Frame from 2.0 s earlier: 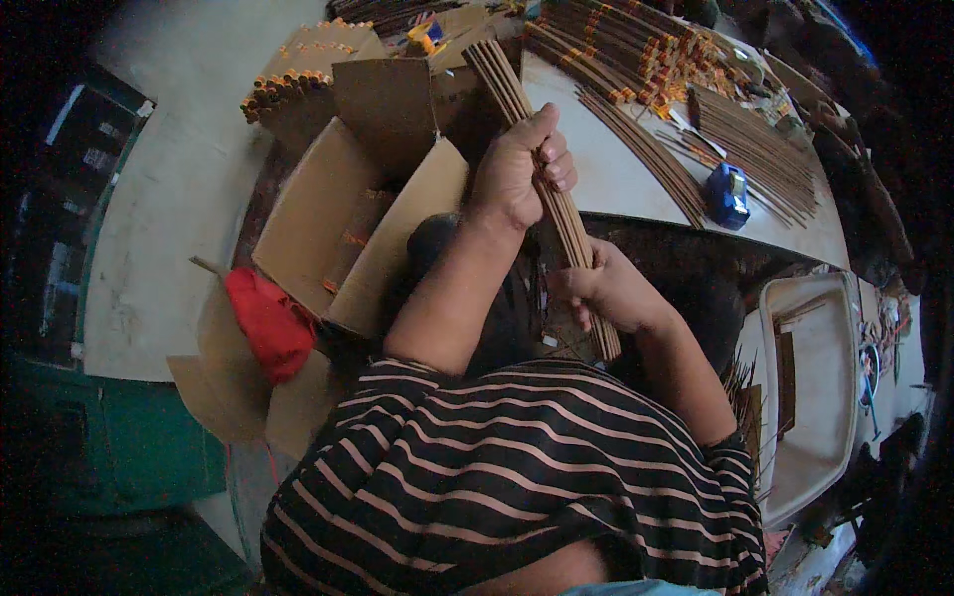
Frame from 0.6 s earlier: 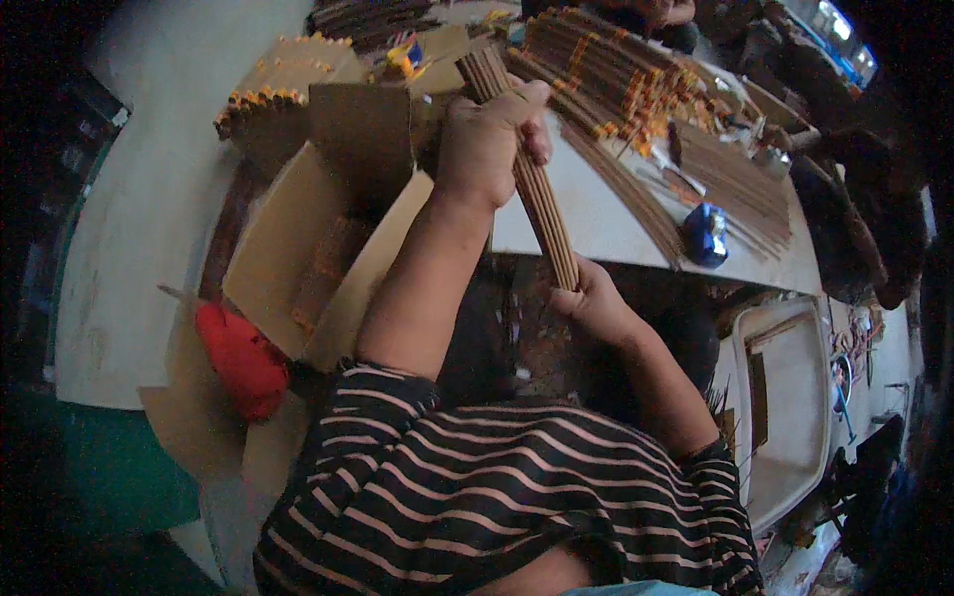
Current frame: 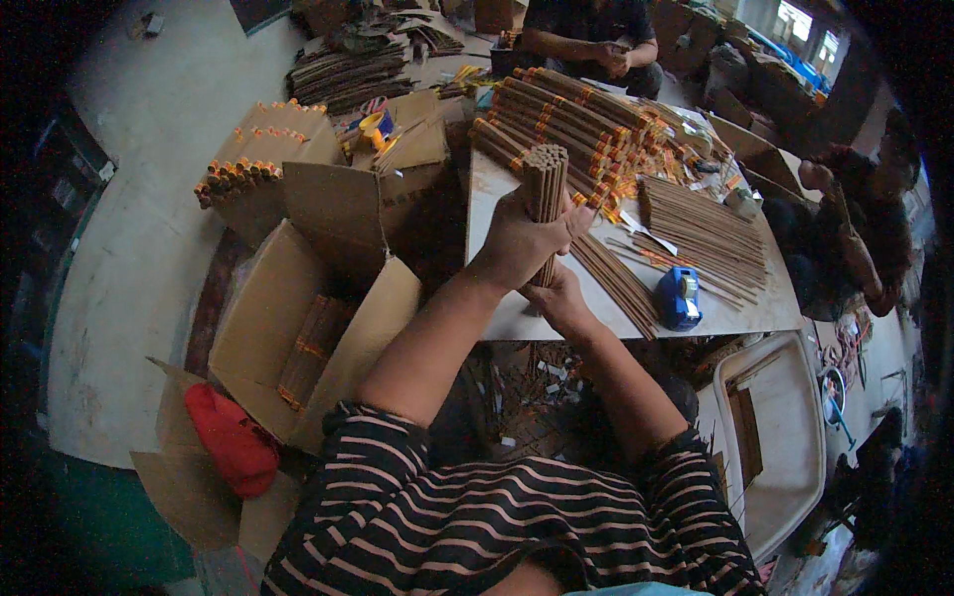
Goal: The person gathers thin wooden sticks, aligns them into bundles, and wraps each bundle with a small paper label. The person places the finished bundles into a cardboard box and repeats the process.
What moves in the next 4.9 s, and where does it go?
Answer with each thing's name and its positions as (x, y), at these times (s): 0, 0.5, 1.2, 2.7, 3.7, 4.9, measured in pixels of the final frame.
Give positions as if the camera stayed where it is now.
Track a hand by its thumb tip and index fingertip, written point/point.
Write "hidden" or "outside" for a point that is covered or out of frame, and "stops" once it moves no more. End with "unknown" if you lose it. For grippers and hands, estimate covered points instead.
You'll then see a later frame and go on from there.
bundle of thin brown sticks: (544, 221) (497, 282) (472, 304) (464, 311) (472, 301) (468, 296)
left hand: (588, 213)/(568, 219) (487, 189)/(487, 213) (461, 249)/(457, 267) (455, 260)/(450, 277) (476, 264)/(468, 290) (471, 263)/(463, 283)
right hand: (515, 279)/(523, 273) (493, 356)/(508, 359) (490, 368)/(497, 365) (480, 380)/(491, 377) (480, 373)/(490, 369) (490, 369)/(502, 364)

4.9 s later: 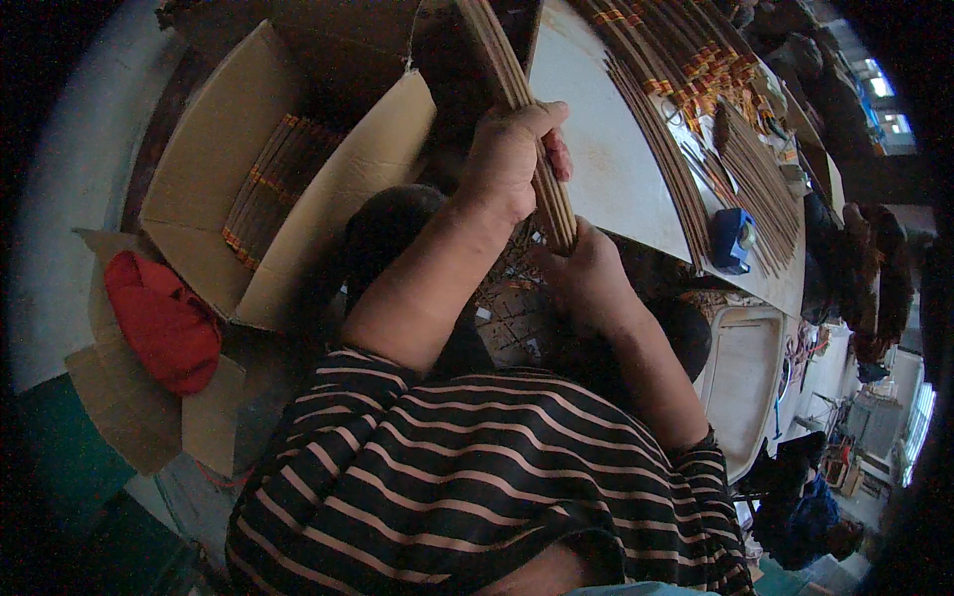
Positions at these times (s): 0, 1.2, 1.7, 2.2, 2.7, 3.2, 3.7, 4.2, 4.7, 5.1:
bundle of thin brown sticks: (537, 149) (538, 165) (530, 145) (542, 158) (527, 140) (527, 141) (481, 130) (475, 123) (507, 129) (485, 116)
single thin brown stick: hidden hidden hidden hidden hidden hidden (577, 240) (677, 203) hidden hidden
left hand: (561, 107)/(542, 129) (551, 100)/(528, 121) (557, 106)/(532, 124) (556, 96)/(539, 132) (550, 85)/(535, 127) (548, 89)/(538, 126) (464, 49)/(465, 87) (453, 46)/(451, 78) (502, 60)/(500, 96) (493, 53)/(488, 93)
right hand: (535, 253)/(550, 248) (530, 268)/(542, 261) (531, 251)/(545, 244) (532, 262)/(539, 258) (545, 230)/(567, 219) (552, 227)/(567, 222) (606, 281)/(611, 272) (679, 250)/(686, 247) (594, 185)/(590, 185) (531, 228)/(549, 222)

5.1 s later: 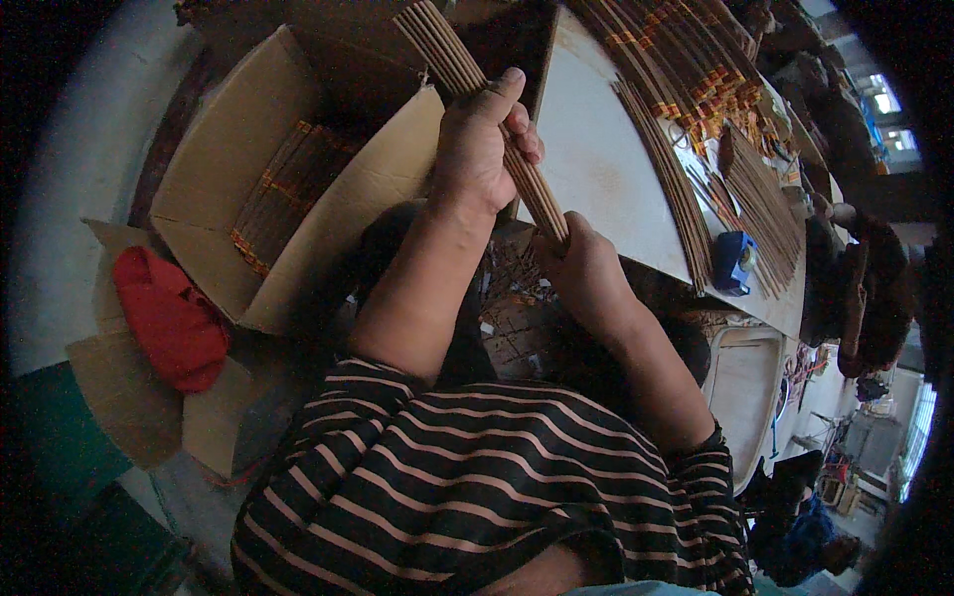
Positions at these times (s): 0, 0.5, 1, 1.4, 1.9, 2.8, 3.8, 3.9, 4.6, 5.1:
bundle of thin brown sticks: (504, 137) (518, 145) (529, 150) (533, 154) (462, 123) (527, 158) (514, 147) (522, 149) (535, 164) (535, 162)
single thin brown stick: hidden hidden hidden hidden (630, 187) (656, 175) stops
left hand: (515, 77)/(509, 116) (537, 92)/(533, 131) (550, 100)/(549, 143) (542, 95)/(547, 138) (445, 55)/(456, 86) (536, 95)/(525, 131) (514, 82)/(506, 131) (509, 76)/(513, 121) (516, 84)/(529, 125) (520, 86)/(538, 124)
right hand: (541, 248)/(559, 243) (550, 233)/(574, 208) (555, 233)/(574, 222) (561, 238)/(570, 234) (672, 299)/(679, 292) (527, 261)/(531, 260) (605, 211)/(605, 210) (662, 198)/(672, 195) (602, 219)/(605, 198) (569, 218)/(565, 194)

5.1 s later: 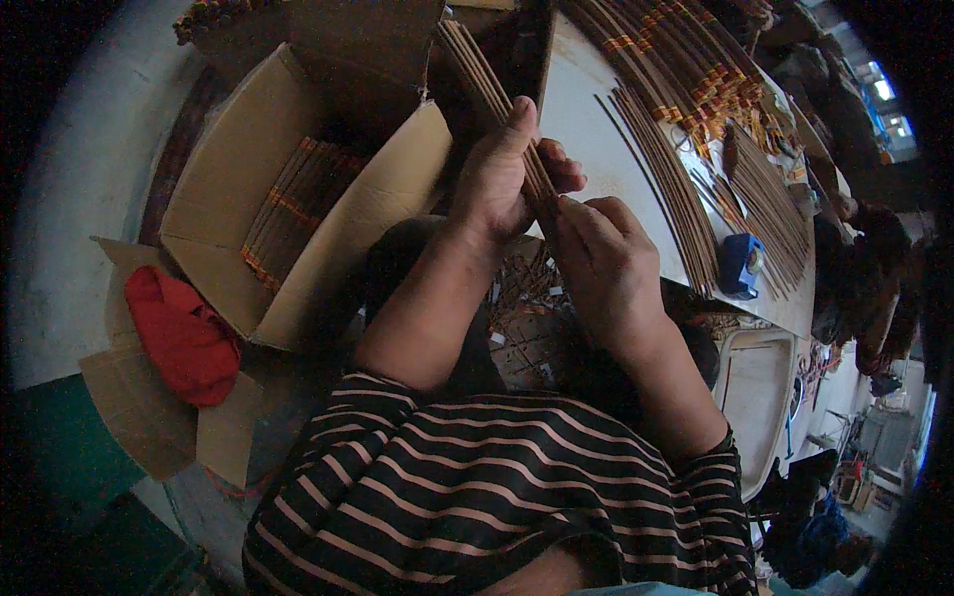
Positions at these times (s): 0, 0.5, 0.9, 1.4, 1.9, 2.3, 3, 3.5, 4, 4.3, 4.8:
bundle of thin brown sticks: (534, 176) (521, 176) (498, 166) (522, 163) (526, 172) (528, 175) (529, 172) (521, 163) (541, 160) (617, 105) (688, 119)
single thin brown stick: (656, 182) (656, 182) (656, 182) (656, 182) (654, 179) (578, 131) hidden hidden hidden hidden hidden
left hand: (516, 100)/(536, 137) (516, 101)/(506, 136) (467, 77)/(480, 107) (519, 98)/(516, 141) (505, 92)/(521, 133) (505, 98)/(526, 136) (513, 96)/(526, 135) (529, 103)/(523, 131) (569, 85)/(557, 130) (752, 119)/(689, 117) (778, 172)/(752, 159)
right hand: (569, 231)/(564, 207) (539, 274)/(547, 262) (540, 286)/(555, 276) (607, 227)/(611, 221) (670, 212)/(677, 215) (622, 211)/(626, 200) (569, 240)/(566, 214) (530, 271)/(548, 264) (556, 266)/(571, 253) (615, 216)/(644, 206) (626, 195)/(634, 184)

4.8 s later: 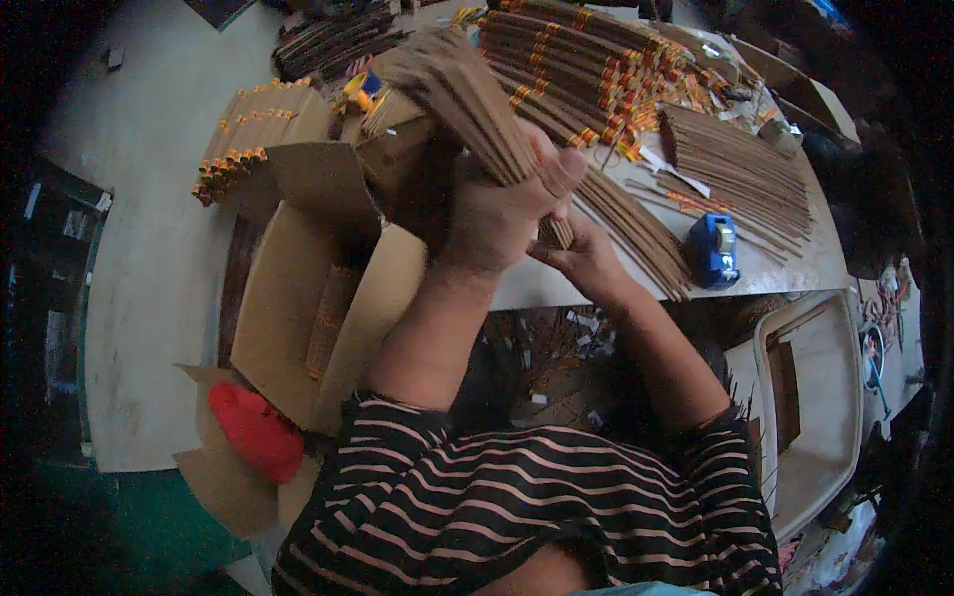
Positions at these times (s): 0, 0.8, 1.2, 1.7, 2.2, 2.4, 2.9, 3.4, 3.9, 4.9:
bundle of thin brown sticks: (514, 164) (515, 179) (505, 165) (473, 201) (515, 194) (515, 182) (510, 180) (524, 195) (516, 187) (474, 214)
left hand: (571, 164)/(545, 171) (577, 172)/(544, 181) (554, 158)/(534, 175) (449, 107)/(453, 166) (559, 187)/(531, 194) (561, 181)/(535, 193) (550, 164)/(521, 181) (563, 189)/(536, 201) (555, 169)/(528, 183) (544, 262)/(525, 280)
right hand: (526, 249)/(539, 233) (519, 247)/(521, 228) (520, 260)/(528, 245) (515, 333)/(534, 333) (524, 275)/(519, 252) (520, 270)/(516, 249) (518, 266)/(521, 256) (523, 271)/(526, 257) (525, 270)/(531, 256) (511, 351)/(519, 357)

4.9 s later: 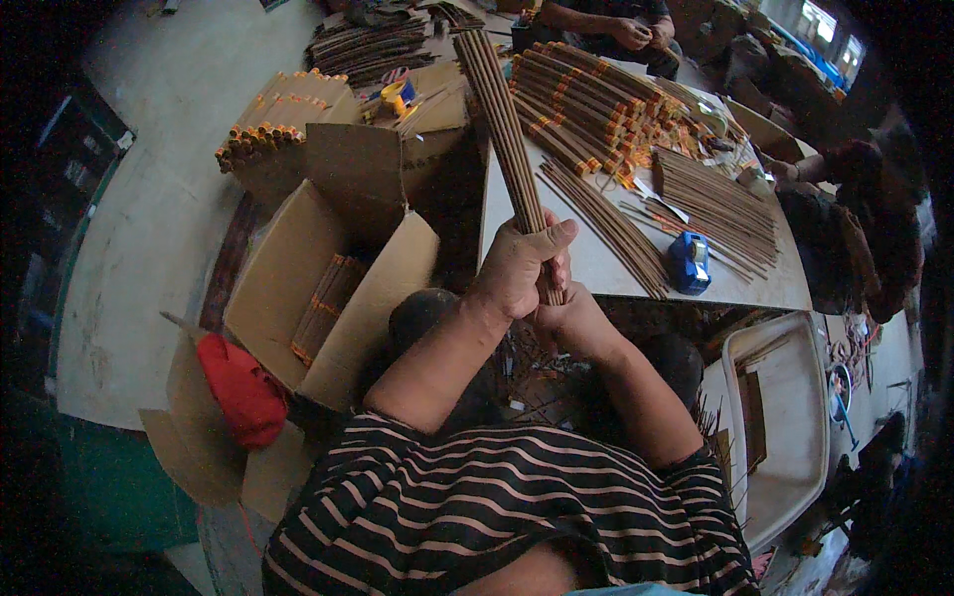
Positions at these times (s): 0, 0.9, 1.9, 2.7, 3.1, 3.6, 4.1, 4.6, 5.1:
bundle of thin brown sticks: (520, 186) (526, 191) (463, 203) (503, 218) (489, 220) (483, 216) (493, 216) (497, 227) (514, 253)
small orange-yellow paper label: hidden hidden hidden hidden hidden (639, 180) (619, 177) (547, 266) (546, 318)
left hand: (572, 221)/(554, 236) (571, 215)/(556, 240) (492, 190)/(485, 227) (535, 233)/(532, 258) (519, 221)/(510, 245) (511, 224)/(506, 237) (524, 225)/(516, 238) (531, 235)/(529, 256) (545, 290)/(535, 297)
right hand: (528, 307)/(533, 314) (529, 298)/(535, 293) (566, 314)/(579, 323) (534, 337)/(535, 332) (624, 243)/(627, 241) (635, 173)/(647, 182) (608, 184)/(618, 204) (557, 286)/(562, 270) (554, 306)/(555, 311)

